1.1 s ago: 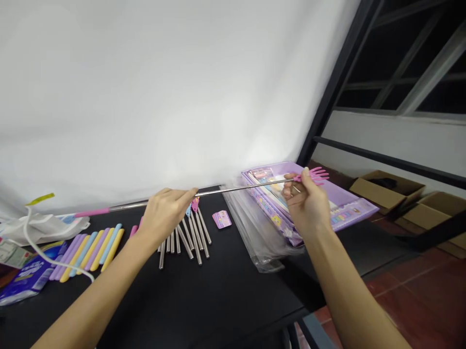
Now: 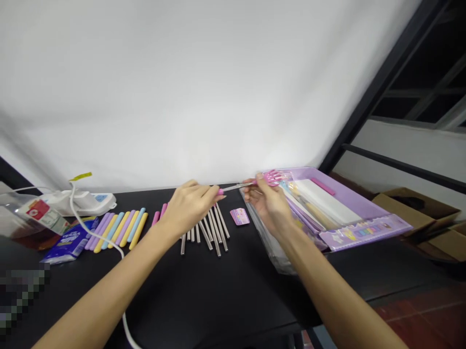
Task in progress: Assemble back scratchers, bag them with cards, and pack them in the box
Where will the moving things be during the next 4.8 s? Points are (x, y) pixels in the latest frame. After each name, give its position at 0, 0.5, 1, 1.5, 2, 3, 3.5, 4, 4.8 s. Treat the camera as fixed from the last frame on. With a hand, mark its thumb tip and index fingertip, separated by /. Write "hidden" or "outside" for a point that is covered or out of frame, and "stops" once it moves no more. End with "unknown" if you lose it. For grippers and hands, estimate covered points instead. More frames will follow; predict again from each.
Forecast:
pink telescopic back scratcher: (234, 187) (226, 187) (231, 185) (235, 182) (244, 192) (236, 182) (228, 177) (236, 183) (207, 199)
left hand: (214, 195)/(207, 197) (203, 198)/(204, 193) (195, 191)/(196, 188) (210, 184)/(212, 187) (236, 194)/(226, 195) (198, 186)/(198, 186) (211, 181)/(211, 183) (216, 189)/(209, 191) (200, 208)/(198, 205)
right hand: (266, 169)/(260, 179) (264, 173)/(265, 182) (309, 161)/(305, 177) (340, 162)/(329, 179) (293, 171)/(290, 183) (325, 162)/(314, 177) (330, 159)/(318, 173) (292, 155)/(288, 171) (217, 190)/(221, 191)

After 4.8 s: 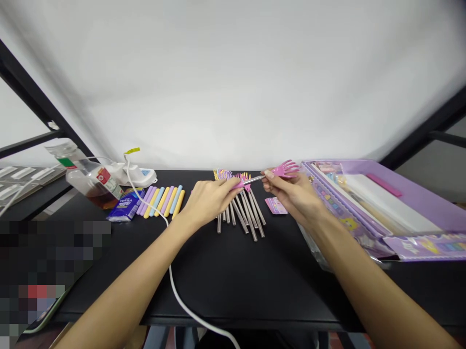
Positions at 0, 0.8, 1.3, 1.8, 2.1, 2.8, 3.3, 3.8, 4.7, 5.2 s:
pink telescopic back scratcher: (250, 181) (304, 175) (364, 179) (321, 194) (291, 192) (262, 202) (262, 202) (265, 204) (261, 198) (257, 205)
clear plastic bag: hidden hidden hidden (281, 173) (248, 174) (188, 166) (186, 164) (186, 158) (188, 165) (204, 174)
left hand: (241, 189)/(236, 186) (302, 183)/(296, 189) (303, 192)/(304, 196) (264, 164)/(267, 164) (237, 171)/(229, 160) (230, 176)/(221, 171) (225, 173)/(216, 168) (225, 171)/(214, 167) (235, 175)/(230, 175) (244, 180)/(238, 179)
right hand: (266, 172)/(266, 175) (315, 161)/(310, 170) (354, 148)/(348, 161) (291, 181)/(291, 178) (264, 190)/(265, 184) (255, 202)/(252, 200) (259, 205)/(256, 201) (262, 208)/(256, 204) (263, 202)/(258, 198) (254, 206)/(266, 202)

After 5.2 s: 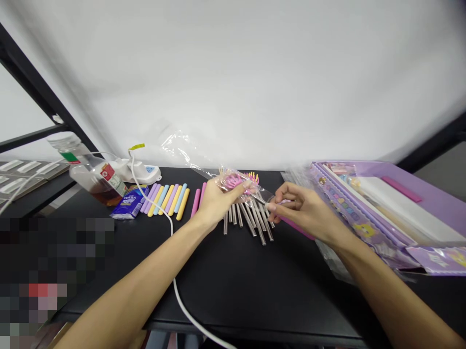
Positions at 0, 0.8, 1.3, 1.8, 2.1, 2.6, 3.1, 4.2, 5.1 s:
pink telescopic back scratcher: (268, 207) (233, 182) (232, 176) (233, 178) (242, 182) (244, 183) (250, 192) (256, 237) (259, 266)
clear plastic bag: (211, 173) (221, 172) (232, 176) (235, 180) (242, 182) (244, 183) (248, 189) (263, 243) (263, 262)
left hand: (254, 180)/(247, 178) (251, 179)/(246, 175) (267, 192)/(256, 180) (260, 191)/(248, 169) (269, 206)/(261, 183) (273, 230)/(269, 190) (233, 168)/(216, 153) (251, 200)/(236, 159) (268, 220)/(264, 172)
right hand: (265, 209)/(276, 204) (271, 218)/(273, 211) (266, 210)/(283, 204) (272, 219)/(270, 219) (270, 211)/(267, 211) (264, 209)/(278, 203) (269, 216)/(281, 211) (284, 220)/(289, 217) (270, 171)/(271, 172)

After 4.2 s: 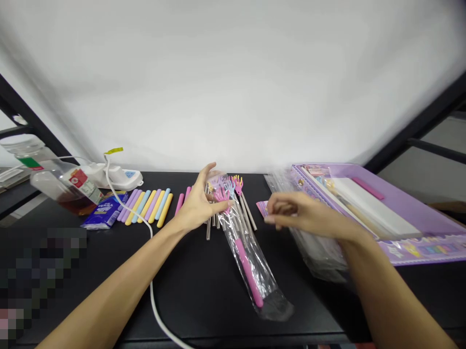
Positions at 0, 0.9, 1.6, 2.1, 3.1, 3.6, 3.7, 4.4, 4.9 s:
pink telescopic back scratcher: (237, 241) (239, 272) (239, 271) (238, 271) (238, 272) (236, 274) stops
clear plastic bag: (244, 247) (244, 267) (245, 265) (244, 266) (244, 269) stops
small purple printed card: hidden (268, 208) (268, 208) (267, 208) (252, 182) (238, 181) (238, 184) stops
left hand: (232, 204)/(219, 163) (248, 224)/(245, 176) (246, 225)/(240, 175) (248, 225)/(239, 173) (247, 225)/(239, 173) (248, 227)/(235, 169) stops
right hand: (264, 223)/(269, 220) (250, 175)/(252, 176) (273, 219)/(260, 198) (271, 216)/(259, 199) (259, 187)/(260, 168) (248, 179)/(246, 178) (247, 182)/(244, 182) (241, 185)/(249, 180) (242, 185)/(249, 177)

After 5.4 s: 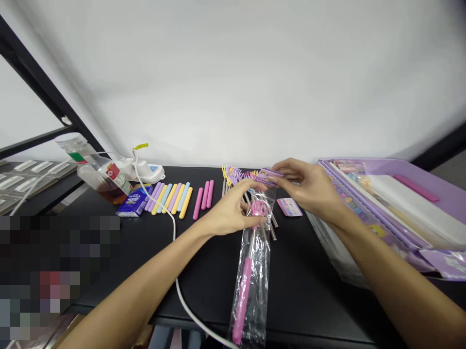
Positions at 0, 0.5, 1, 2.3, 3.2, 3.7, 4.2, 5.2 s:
small purple printed card: (269, 177) (269, 177) (277, 172) (276, 176) (275, 180) (273, 179) (271, 179) (269, 181)
left hand: (268, 219)/(270, 193) (269, 219)/(270, 192) (270, 222)/(274, 192) (269, 221)/(273, 191) (267, 218)/(273, 189) (268, 218)/(272, 184) (268, 216)/(270, 180) (268, 217)/(267, 180)
right hand: (268, 176)/(270, 173) (269, 176)/(271, 170) (281, 174)/(281, 168) (277, 176)/(278, 166) (275, 178)/(273, 168) (273, 178)/(272, 172) (272, 181)/(278, 170) (275, 174)/(282, 172)

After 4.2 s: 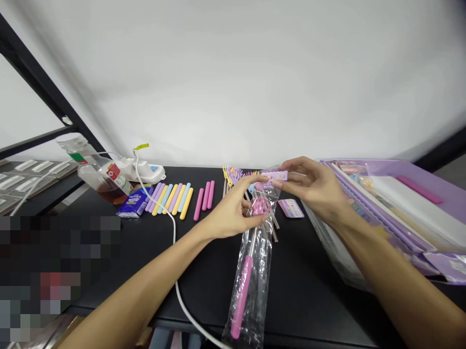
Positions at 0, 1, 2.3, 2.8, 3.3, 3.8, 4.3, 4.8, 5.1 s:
pink telescopic back scratcher: (248, 260) (247, 262) (246, 261) (246, 261) (247, 258) (246, 260) (247, 260) (249, 255) (259, 248)
clear plastic bag: (252, 260) (251, 262) (249, 261) (250, 261) (251, 259) (251, 259) (251, 260) (254, 256) (265, 249)
small purple printed card: (273, 180) (271, 182) (274, 181) (275, 175) (275, 173) (276, 181) (275, 186) (268, 180) (268, 169)
left hand: (269, 218)/(272, 181) (269, 219)/(269, 181) (271, 219)/(267, 183) (269, 219)/(273, 191) (271, 217)/(274, 187) (268, 218)/(273, 188) (269, 219)/(270, 190) (267, 212)/(261, 183) (272, 199)/(257, 169)
right hand: (274, 182)/(280, 171) (277, 175)/(284, 173) (280, 175)/(285, 171) (278, 171)/(288, 170) (282, 171)/(292, 171) (282, 182)/(290, 167) (280, 182)/(283, 174) (278, 179)/(275, 177) (280, 172)/(282, 173)

